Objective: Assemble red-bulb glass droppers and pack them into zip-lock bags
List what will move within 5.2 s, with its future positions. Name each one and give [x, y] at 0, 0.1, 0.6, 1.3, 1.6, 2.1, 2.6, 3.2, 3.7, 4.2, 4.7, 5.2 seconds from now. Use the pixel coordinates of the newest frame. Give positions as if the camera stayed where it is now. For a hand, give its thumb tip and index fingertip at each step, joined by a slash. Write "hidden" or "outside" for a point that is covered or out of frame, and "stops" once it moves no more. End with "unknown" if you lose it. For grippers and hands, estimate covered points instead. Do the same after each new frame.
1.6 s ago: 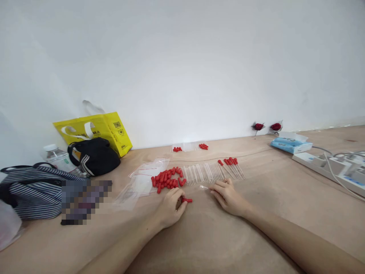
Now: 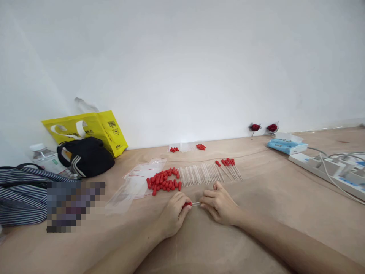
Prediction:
red rubber bulb: [188, 204] [188, 203] [187, 206] [217, 158] [222, 161] hidden hidden hidden hidden hidden hidden hidden
clear glass dropper tube: [201, 204] [201, 203] [200, 205] [224, 167] [228, 170] hidden hidden hidden hidden hidden hidden hidden
clear glass dropper tube: hidden hidden hidden hidden hidden hidden hidden [208, 189] [200, 199] [198, 202] [201, 206] [201, 204]
left hand: [190, 205]/[191, 210] [190, 205]/[191, 210] [190, 206]/[191, 212] [186, 201]/[185, 187] [184, 200]/[186, 198] [181, 195]/[179, 192] [181, 182]/[180, 183] [181, 207]/[186, 206] [188, 201]/[192, 202] [188, 201]/[189, 204] [191, 206]/[192, 211] [190, 205]/[192, 209]
right hand: [203, 204]/[202, 208] [203, 203]/[203, 208] [198, 205]/[199, 210] [224, 170]/[222, 167] [227, 168]/[228, 169] [222, 169]/[224, 172] [221, 171]/[218, 170] [212, 193]/[204, 189] [203, 201]/[199, 202] [201, 205]/[197, 206] [203, 205]/[200, 209] [199, 205]/[198, 206]

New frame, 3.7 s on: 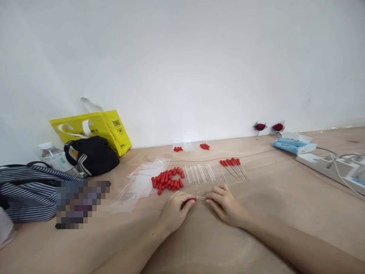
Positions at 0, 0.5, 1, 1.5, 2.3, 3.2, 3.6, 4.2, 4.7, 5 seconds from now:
red rubber bulb: [192, 199] [191, 199] [194, 204] [194, 202] [226, 159] hidden hidden hidden hidden hidden
clear glass dropper tube: [206, 199] [204, 201] [207, 205] [207, 203] [233, 168] hidden hidden hidden hidden hidden
clear glass dropper tube: hidden hidden hidden hidden hidden hidden hidden [222, 180] [214, 195] [212, 195]
left hand: [194, 201]/[198, 202] [194, 200]/[195, 203] [197, 205]/[198, 210] [196, 204]/[198, 209] [193, 204]/[196, 197] [177, 187]/[175, 183] [183, 188]/[182, 185] [193, 205]/[198, 206] [199, 203]/[203, 204] [197, 197]/[201, 197]
right hand: [210, 201]/[205, 202] [208, 204]/[203, 206] [209, 205]/[206, 208] [205, 205]/[204, 206] [231, 166]/[231, 165] [224, 169]/[225, 173] [223, 170]/[223, 172] [225, 182]/[221, 181] [216, 196]/[212, 198] [213, 197]/[211, 201]

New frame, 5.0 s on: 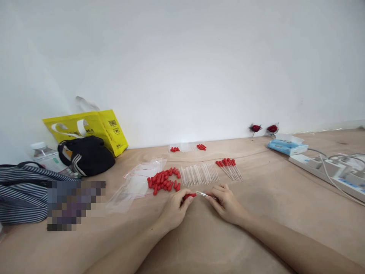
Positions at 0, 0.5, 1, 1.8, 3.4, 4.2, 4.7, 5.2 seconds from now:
red rubber bulb: [190, 196] [188, 198] [191, 204] [195, 185] hidden hidden hidden hidden
clear glass dropper tube: [206, 196] [203, 200] [204, 205] [209, 190] hidden hidden hidden hidden
clear glass dropper tube: hidden hidden hidden hidden hidden [209, 191] [204, 197] [203, 200]
left hand: [192, 197]/[196, 198] [193, 199]/[196, 202] [194, 205]/[196, 210] [188, 197]/[189, 186] [180, 187]/[178, 189] [192, 200]/[194, 200] [193, 197]/[196, 199] [192, 200]/[195, 203]
right hand: [208, 197]/[205, 201] [205, 203]/[202, 206] [205, 204]/[202, 209] [210, 191]/[206, 192] [216, 167]/[216, 171] [211, 194]/[210, 196] [208, 199]/[206, 201] [206, 204]/[205, 206]

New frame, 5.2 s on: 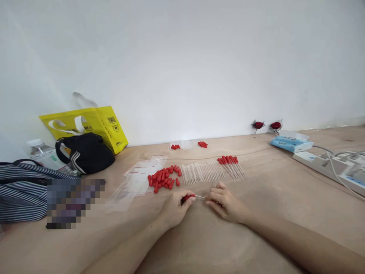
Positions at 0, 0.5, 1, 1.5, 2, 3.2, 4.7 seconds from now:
red rubber bulb: [190, 196] [193, 202] [193, 203] [210, 163] hidden hidden hidden
clear glass dropper tube: [204, 198] [207, 202] [207, 202] [222, 171] hidden hidden hidden
left hand: [193, 198]/[196, 201] [196, 203]/[197, 207] [198, 205]/[198, 209] [190, 199]/[191, 186] [192, 202]/[193, 200] [180, 185]/[177, 184] [192, 197]/[193, 200]
right hand: [208, 202]/[207, 205] [210, 201]/[207, 205] [207, 201]/[206, 204] [224, 175]/[219, 172] [239, 166]/[239, 164] [222, 168]/[224, 171] [209, 200]/[205, 202]

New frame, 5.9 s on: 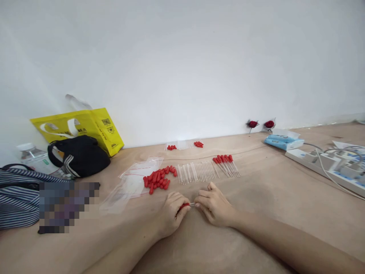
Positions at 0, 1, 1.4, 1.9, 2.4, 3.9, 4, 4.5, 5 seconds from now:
red rubber bulb: [185, 205] [185, 200] [185, 200] [216, 155] [225, 156] hidden hidden hidden hidden
clear glass dropper tube: [198, 204] [199, 200] [199, 199] [224, 165] [231, 165] hidden hidden hidden hidden
clear glass dropper tube: hidden hidden hidden hidden hidden [214, 172] [208, 177] [206, 192] [205, 193]
left hand: [189, 205]/[190, 211] [184, 199]/[184, 206] [184, 199]/[185, 205] [181, 201]/[183, 194] [183, 202]/[185, 200] [182, 197]/[186, 195] [183, 200]/[188, 199] [189, 202]/[194, 198] [186, 197]/[189, 194]
right hand: [198, 204]/[197, 208] [201, 199]/[197, 202] [201, 201]/[198, 201] [224, 167]/[222, 167] [230, 162]/[230, 163] [213, 171]/[214, 174] [210, 178]/[212, 181] [207, 197]/[207, 192] [208, 192]/[209, 193]

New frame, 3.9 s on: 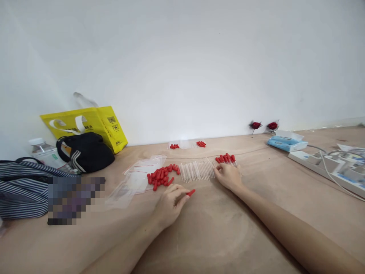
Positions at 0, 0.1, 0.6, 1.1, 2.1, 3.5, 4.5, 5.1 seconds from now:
red rubber bulb: [190, 193] [191, 196] [192, 197] [189, 192] [187, 187] [191, 199] [229, 154] hidden
clear glass dropper tube: [217, 171] [211, 176] [208, 190] [207, 191] [201, 191] [203, 198] [235, 162] hidden
left hand: [185, 194]/[189, 192] [185, 197]/[191, 196] [192, 200]/[196, 195] [189, 194]/[192, 192] [189, 189]/[193, 190] [195, 199]/[196, 203] [185, 197]/[185, 193] [183, 196]/[184, 195]
right hand: [215, 170]/[217, 174] [213, 177]/[214, 180] [210, 195]/[209, 190] [210, 190]/[211, 191] [204, 195]/[199, 194] [202, 196]/[201, 201] [235, 161]/[236, 162] [223, 166]/[224, 168]

